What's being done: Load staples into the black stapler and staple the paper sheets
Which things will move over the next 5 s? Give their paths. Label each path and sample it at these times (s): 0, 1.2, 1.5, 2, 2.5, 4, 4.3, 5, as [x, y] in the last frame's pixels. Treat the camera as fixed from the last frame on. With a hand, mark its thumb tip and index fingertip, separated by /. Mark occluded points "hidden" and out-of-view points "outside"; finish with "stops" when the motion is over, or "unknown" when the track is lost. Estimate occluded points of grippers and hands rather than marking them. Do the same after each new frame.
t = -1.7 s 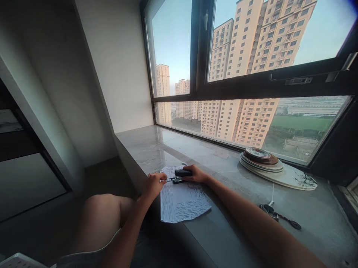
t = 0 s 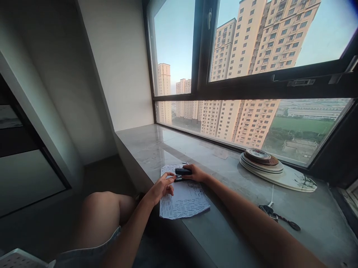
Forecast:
black stapler: [183, 174] [158, 182] [158, 182] [158, 182] [178, 178] [187, 193] [185, 193] [190, 192]
handwritten paper sheets: [182, 197] [182, 197] [169, 189] [181, 194] stops
left hand: [175, 179]/[175, 176] [164, 175]/[164, 176] [155, 173]/[155, 176] [168, 182]/[170, 177] [172, 183]/[171, 174] stops
right hand: [182, 178]/[186, 175] [180, 165]/[177, 163] [170, 165]/[167, 164] [184, 157]/[182, 157] [189, 173]/[190, 169] [207, 184]/[204, 183] [207, 185]/[198, 183] [205, 191]/[202, 188]

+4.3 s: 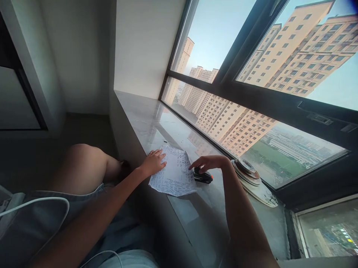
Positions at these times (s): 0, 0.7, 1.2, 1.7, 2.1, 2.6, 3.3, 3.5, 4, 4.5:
black stapler: [203, 176] [204, 177] [204, 177] [202, 176] [201, 174] [200, 173] [199, 172] stops
handwritten paper sheets: [173, 173] [172, 173] [173, 175] [174, 178] [177, 179] [178, 180] [178, 180] [177, 177] [176, 173] [175, 172]
right hand: [200, 175]/[190, 171] [196, 179]/[192, 175] [191, 178]/[193, 174] [184, 166]/[187, 168] [182, 161]/[186, 163] [180, 161]/[184, 164] [179, 166]/[185, 167] [180, 166]/[185, 167] [177, 166]/[182, 167] [178, 167]/[180, 169]

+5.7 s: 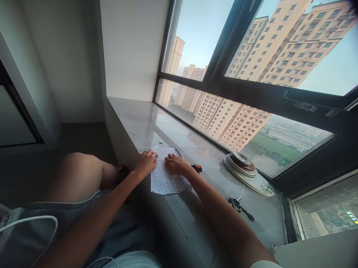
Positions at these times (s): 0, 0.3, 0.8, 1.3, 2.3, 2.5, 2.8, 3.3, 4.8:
black stapler: [195, 168] [195, 168] [195, 159] [171, 162] [174, 162] [173, 162] [174, 162] [174, 162] [171, 154]
left hand: [156, 159]/[158, 157] [156, 159]/[158, 157] [157, 160]/[160, 157] [160, 162]/[165, 162] [166, 169]/[166, 163] [166, 168]/[166, 163] [165, 168]/[166, 163] [165, 169]/[165, 164] [149, 150]/[149, 148]
right hand: [168, 165]/[167, 164] [174, 161]/[175, 162] [197, 162]/[197, 161] [173, 166]/[174, 162] [185, 163]/[178, 158] [184, 162]/[178, 158] [185, 162]/[178, 159] [184, 163]/[178, 161] [175, 157]/[177, 158]

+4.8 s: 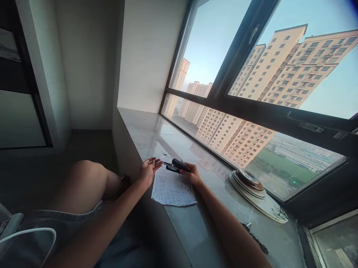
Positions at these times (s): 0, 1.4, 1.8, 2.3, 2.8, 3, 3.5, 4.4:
black stapler: [178, 167] [182, 173] [182, 173] [182, 173] [182, 173] [182, 173] [192, 173] [198, 176]
handwritten paper sheets: [173, 185] [173, 185] [173, 185] [173, 183] [177, 189] stops
short dark staple strip: [165, 155] [165, 155] [165, 155] [165, 155] [165, 155] [165, 155] [162, 156] [156, 158]
silver staple strip: hidden [173, 163] [182, 162] [189, 162] [187, 162] stops
left hand: [155, 161]/[156, 159] [177, 167]/[173, 163] [170, 163]/[169, 164] [162, 171]/[165, 166] [167, 181]/[170, 172] [168, 181]/[170, 174] [166, 157]/[170, 155] [155, 159]/[159, 159]
right hand: [180, 170]/[183, 171] [176, 165]/[173, 164] [193, 167]/[190, 170] [192, 168]/[188, 160] [192, 167]/[188, 160] [191, 163]/[188, 160] [187, 169]/[183, 171] [182, 176]/[181, 174]

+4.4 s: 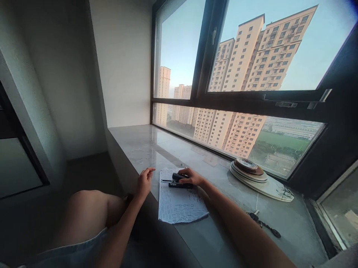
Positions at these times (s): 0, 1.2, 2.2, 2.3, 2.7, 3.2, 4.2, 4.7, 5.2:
short dark staple strip: [153, 170] [161, 175] [164, 177] [164, 178] [164, 177] [164, 178] hidden hidden hidden
left hand: [152, 171]/[156, 170] [162, 174]/[161, 171] [168, 179]/[170, 178] [167, 179]/[170, 178] [167, 178]/[169, 178] [167, 178]/[168, 178] [173, 187]/[173, 175] [171, 187]/[172, 176] [165, 183]/[168, 177]

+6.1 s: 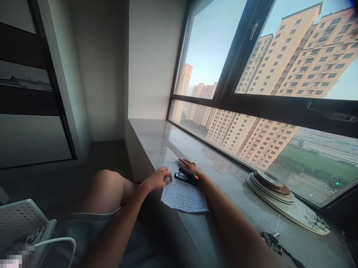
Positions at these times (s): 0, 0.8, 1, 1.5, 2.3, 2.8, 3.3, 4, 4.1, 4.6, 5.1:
black stapler: [187, 176] [190, 180] [197, 178] [226, 197] [225, 200] [226, 202] [225, 202] [219, 199] [219, 199] [215, 197] [213, 196]
handwritten paper sheets: [183, 191] [189, 198] [190, 193] stops
left hand: [169, 182]/[173, 182] [179, 184]/[181, 177] stops
right hand: [182, 167]/[179, 161] [187, 177]/[186, 174] [195, 183]/[196, 178] [222, 199]/[221, 195] [218, 202]/[209, 193] [214, 202]/[210, 198] [214, 203]/[211, 198] [214, 204]/[209, 196] [214, 203]/[209, 196] [202, 196]/[203, 194] [190, 176]/[199, 184]

